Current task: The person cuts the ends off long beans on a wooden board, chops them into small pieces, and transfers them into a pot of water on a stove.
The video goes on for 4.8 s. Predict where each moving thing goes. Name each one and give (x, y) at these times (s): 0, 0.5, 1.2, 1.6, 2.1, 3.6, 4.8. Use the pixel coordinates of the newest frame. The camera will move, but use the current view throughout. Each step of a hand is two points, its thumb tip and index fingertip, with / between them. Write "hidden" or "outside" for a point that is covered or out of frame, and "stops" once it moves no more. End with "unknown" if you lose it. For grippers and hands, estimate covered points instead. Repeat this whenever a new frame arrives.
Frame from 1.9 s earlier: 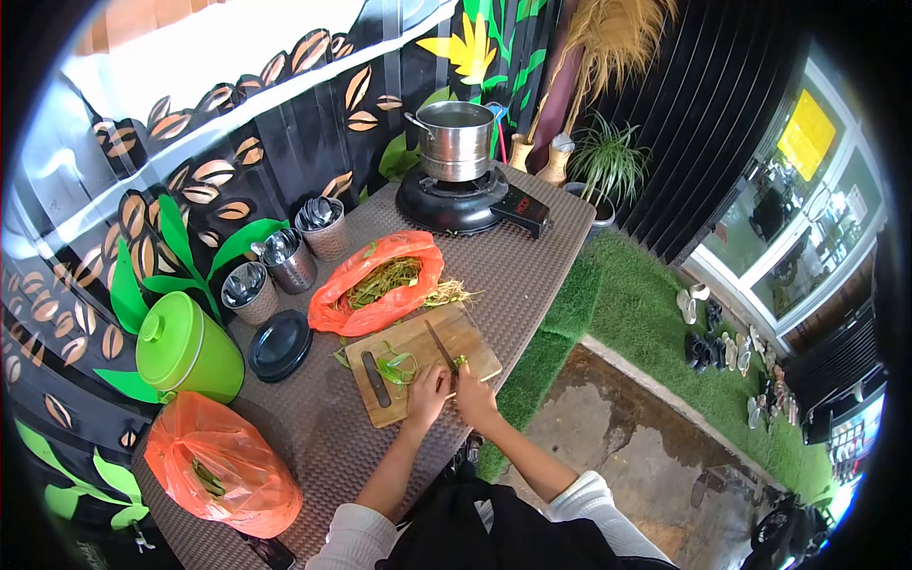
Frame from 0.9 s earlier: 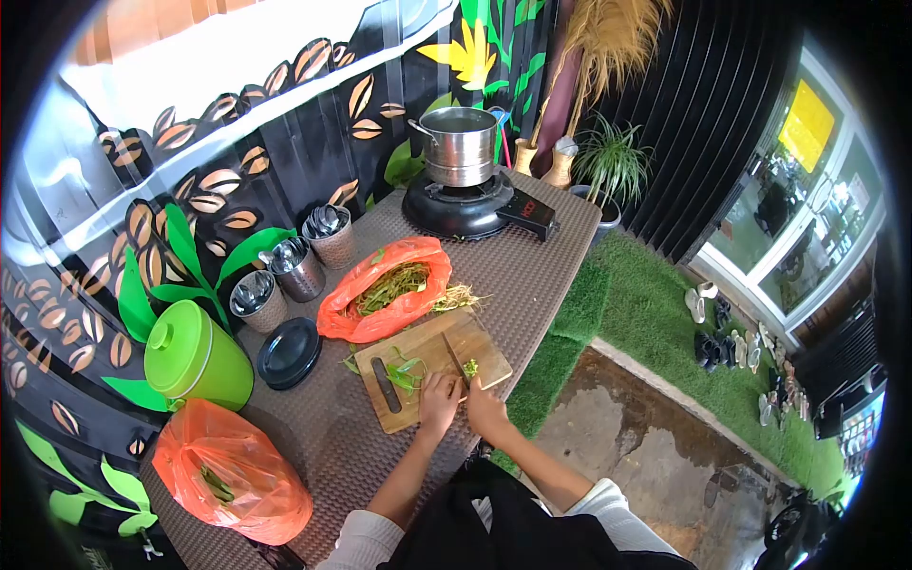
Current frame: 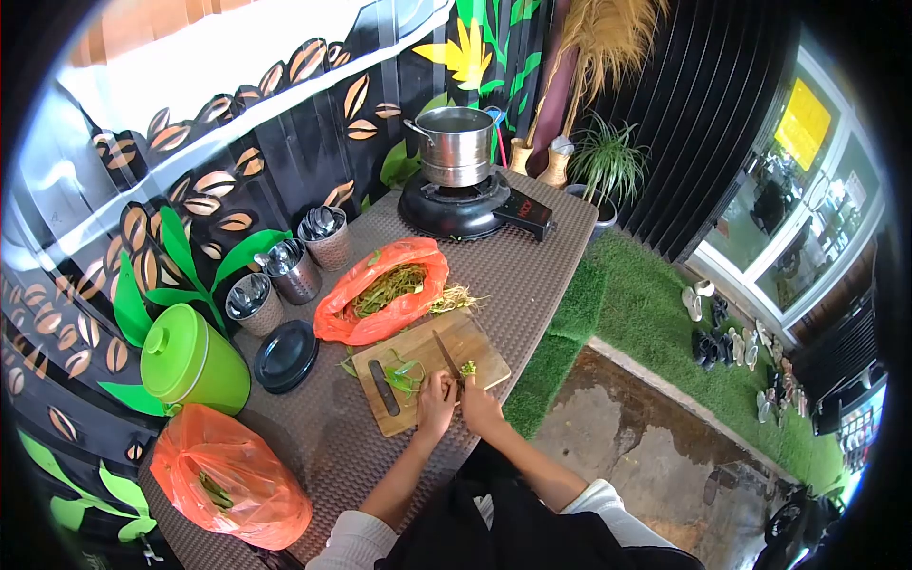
kitchen knife with black handle: (449, 361) (448, 360) (446, 362) (444, 360) (446, 365) (458, 372) (455, 383)
left hand: (454, 380)/(447, 374) (456, 382)/(452, 378) (453, 385)/(450, 377) (452, 385)/(449, 380) (447, 385)/(442, 387) (448, 374)/(447, 370) (422, 367)/(426, 365)

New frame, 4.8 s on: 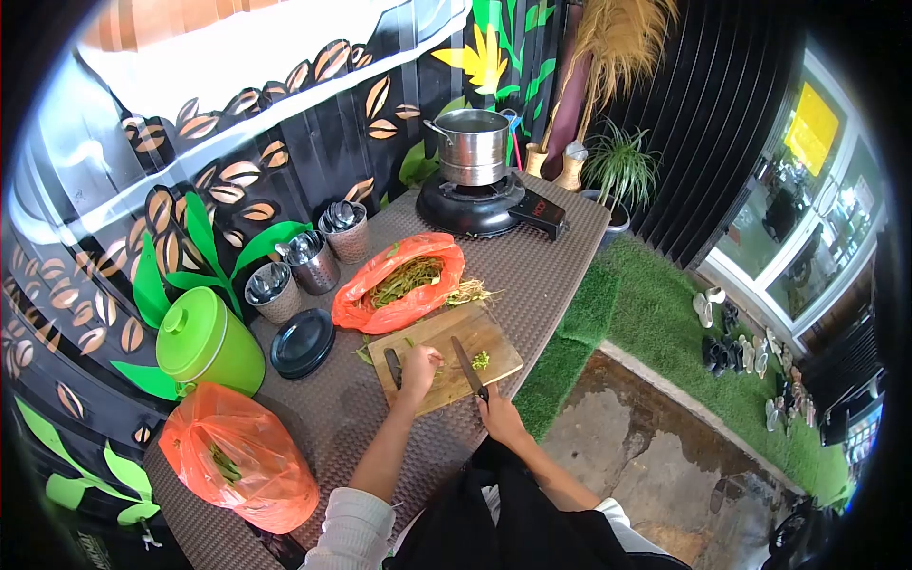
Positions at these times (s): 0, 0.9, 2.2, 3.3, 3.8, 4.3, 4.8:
left hand: (436, 354)/(440, 353) (449, 350)/(448, 348) (465, 371)/(464, 366) (466, 366)/(463, 364) (468, 371)/(467, 366) stops

